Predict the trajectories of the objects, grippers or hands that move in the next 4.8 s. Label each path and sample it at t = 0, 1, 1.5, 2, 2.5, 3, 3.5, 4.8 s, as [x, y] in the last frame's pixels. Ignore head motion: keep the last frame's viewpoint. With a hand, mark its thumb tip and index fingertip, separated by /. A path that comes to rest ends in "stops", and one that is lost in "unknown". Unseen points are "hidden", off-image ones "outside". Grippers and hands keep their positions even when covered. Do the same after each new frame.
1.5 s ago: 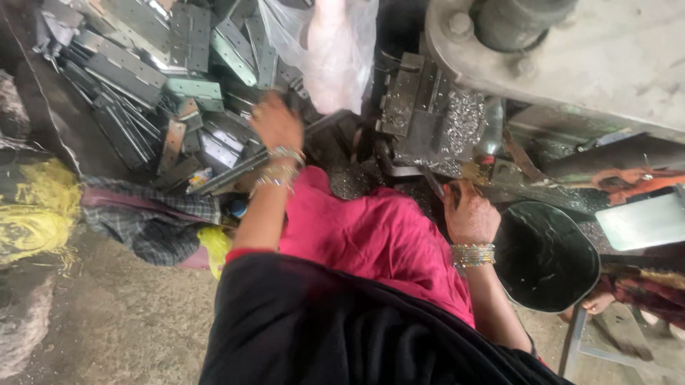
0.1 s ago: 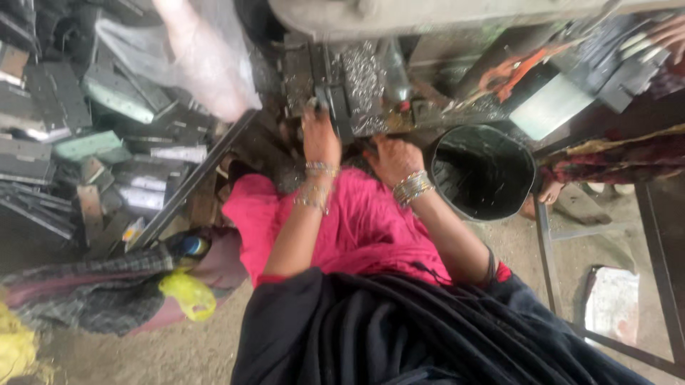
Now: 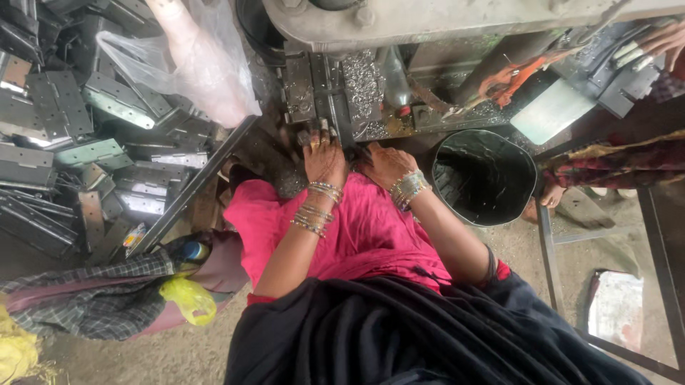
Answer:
bent metal lever handle: [360, 156] [369, 175] [371, 178] [369, 175] [365, 165] [366, 163] [361, 147] [369, 164]
dark steel hinge: [333, 113] [322, 100] [321, 95] [317, 88] [311, 76] [312, 82] [323, 85] [320, 96]
left hand: [334, 144]/[330, 129] [336, 128]/[331, 126] [335, 121]/[328, 117] [327, 103]/[323, 99] [322, 88]/[317, 84] [323, 95]/[322, 74] [337, 116]/[337, 101] [332, 120]/[327, 117]
right hand: [360, 165]/[374, 148] [371, 186]/[380, 180] [374, 188]/[382, 181] [371, 188]/[381, 181] [373, 184]/[387, 177] [373, 175]/[383, 161] [368, 145]/[377, 140] [376, 179]/[385, 170]

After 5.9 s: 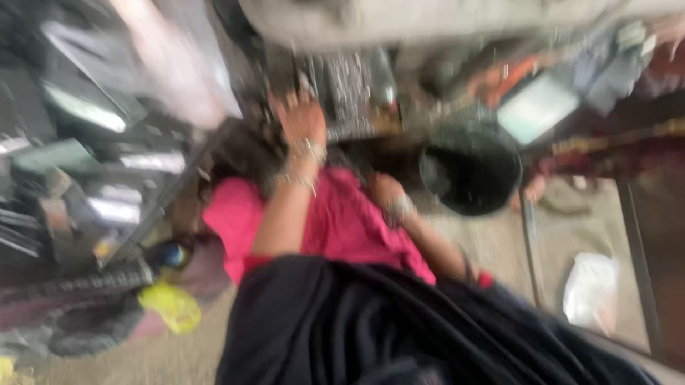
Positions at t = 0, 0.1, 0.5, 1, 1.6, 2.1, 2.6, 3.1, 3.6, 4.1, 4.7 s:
bent metal lever handle: [360, 173] [356, 169] [354, 168] [358, 165] [343, 142] [346, 139] [354, 142] [352, 147] [351, 151] [359, 174] [359, 170]
dark steel hinge: [301, 86] [300, 85] [296, 77] [285, 69] hidden hidden hidden hidden hidden hidden hidden
dark steel hinge: hidden hidden hidden hidden hidden [105, 82] [291, 170] [319, 148] [316, 108] [310, 98] [304, 100]
left hand: [314, 101]/[311, 98] [311, 104]/[310, 108] [309, 94]/[307, 97] [301, 85]/[293, 73] [130, 99]/[94, 87] [113, 82]/[104, 82] [304, 188]/[298, 172] [301, 152]/[306, 145] [319, 132]/[313, 112] [314, 121]/[310, 106] [317, 117]/[313, 109]
right hand: [358, 185]/[368, 177] [359, 182]/[367, 177] [357, 184]/[369, 176] [361, 177]/[369, 165] [354, 127]/[362, 124] [359, 129]/[369, 126] [315, 200]/[301, 157] [338, 161]/[336, 137] [360, 162]/[369, 156] [354, 185]/[367, 178] [363, 184]/[371, 176]

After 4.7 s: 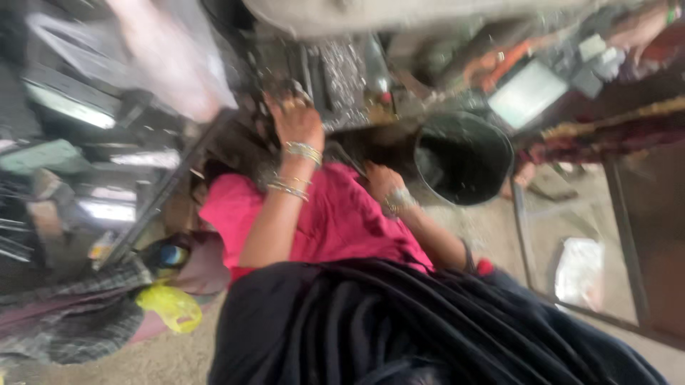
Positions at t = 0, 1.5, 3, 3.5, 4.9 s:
bent metal lever handle: [353, 163] [353, 166] [352, 161] [354, 166] [337, 139]
dark steel hinge: [296, 93] [298, 87] [291, 78] [286, 64] [302, 97]
left hand: [311, 109]/[306, 102] [309, 107]/[304, 102] [307, 95]/[303, 92] [298, 71]/[293, 67] [304, 135]/[297, 112]
right hand: [358, 176]/[366, 168] [355, 179]/[364, 167] [353, 175]/[364, 171] [353, 175]/[364, 167] [340, 150]/[355, 141]

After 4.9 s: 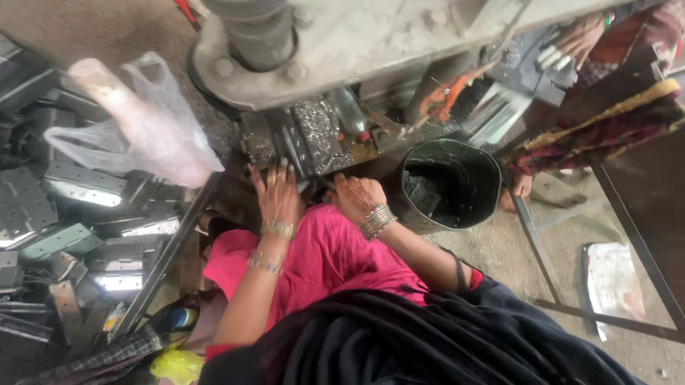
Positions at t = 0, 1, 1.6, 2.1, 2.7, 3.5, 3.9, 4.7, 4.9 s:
bent metal lever handle: [325, 185] [328, 188] [344, 199] [340, 198] [344, 203] [339, 192] [341, 196] [344, 199] [338, 184]
dark steel hinge: [289, 152] [287, 155] [279, 148] [278, 140] [278, 132] [267, 124] [268, 128] [265, 123] [258, 152]
left hand: [296, 185]/[287, 166] [297, 170]/[290, 160] [295, 165]/[290, 158] [293, 160]/[288, 156] [293, 148]/[293, 153] [281, 132]/[275, 126] [284, 133]/[279, 129] [283, 130]/[276, 126] [279, 165]/[262, 147]
right hand: [329, 194]/[343, 184] [330, 199]/[340, 178] [346, 210]/[359, 200] [344, 208]/[356, 200] [348, 212]/[354, 200] [347, 209]/[357, 198] [345, 210]/[357, 200] [348, 212]/[358, 201] [343, 191]/[351, 177]

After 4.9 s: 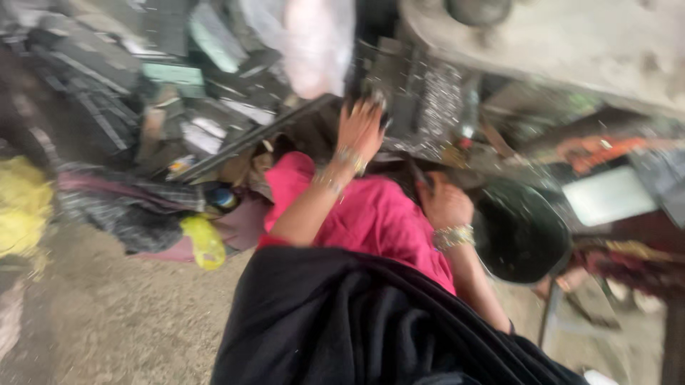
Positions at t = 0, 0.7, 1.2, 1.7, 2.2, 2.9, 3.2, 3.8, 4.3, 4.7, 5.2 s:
bent metal lever handle: [418, 174] [417, 162] [416, 160] [414, 159] [414, 160] [417, 167] [412, 169] [415, 190] stops
dark steel hinge: hidden hidden hidden hidden [213, 94] [402, 122] [390, 116] [398, 105] [400, 107] [397, 101] [393, 85]
left hand: [381, 126]/[377, 101] [277, 88]/[256, 67] [259, 91]/[245, 75] [269, 103]/[238, 78] [222, 105]/[220, 104] [395, 138]/[401, 120] [392, 139]/[396, 126] [400, 126]/[394, 123] [399, 132]/[394, 126] [403, 118]/[399, 117] [404, 94]/[399, 89]
right hand: [420, 183]/[434, 176] [433, 166]/[445, 163] [430, 162]/[443, 162] [423, 161]/[434, 164] [421, 166]/[431, 169] [419, 172]/[432, 168] [412, 184]/[428, 177] [408, 199]/[425, 192] [412, 205]/[422, 201] [414, 206]/[423, 198] [407, 207]/[420, 199]

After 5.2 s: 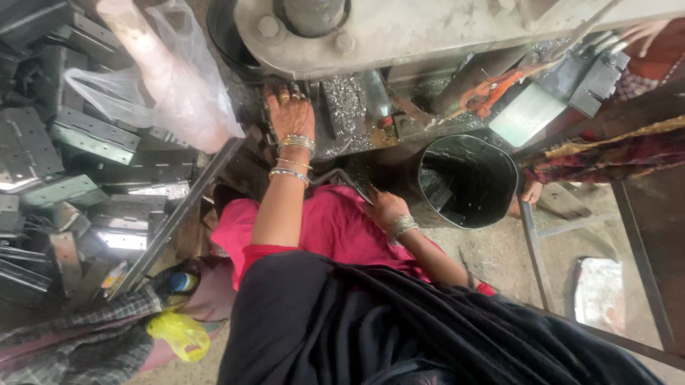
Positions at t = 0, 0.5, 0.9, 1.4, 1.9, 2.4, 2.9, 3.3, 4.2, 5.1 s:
bent metal lever handle: [358, 187] [356, 186] [355, 189] [346, 165] [352, 164] [349, 167] [357, 181] [356, 176] [355, 175] [353, 180]
dark steel hinge: [290, 96] [289, 92] [290, 92] [300, 132] [314, 104] [306, 124] [303, 122] [300, 116] [303, 116] [294, 103]
left hand: [304, 100]/[299, 96] [304, 105]/[298, 98] [308, 104]/[299, 94] [309, 162]/[307, 143] [328, 120]/[325, 115] [317, 144]/[313, 140] [315, 142]/[309, 124] [315, 141]/[309, 135] [313, 139]/[308, 137] [304, 114]/[301, 118]
right hand: [359, 202]/[367, 188] [358, 202]/[368, 190] [358, 201]/[371, 194] [353, 164]/[362, 162] [355, 161]/[363, 160] [356, 165]/[363, 165] [361, 197]/[371, 185] [361, 190]/[372, 184] [357, 190]/[371, 180] [365, 193]/[369, 185]

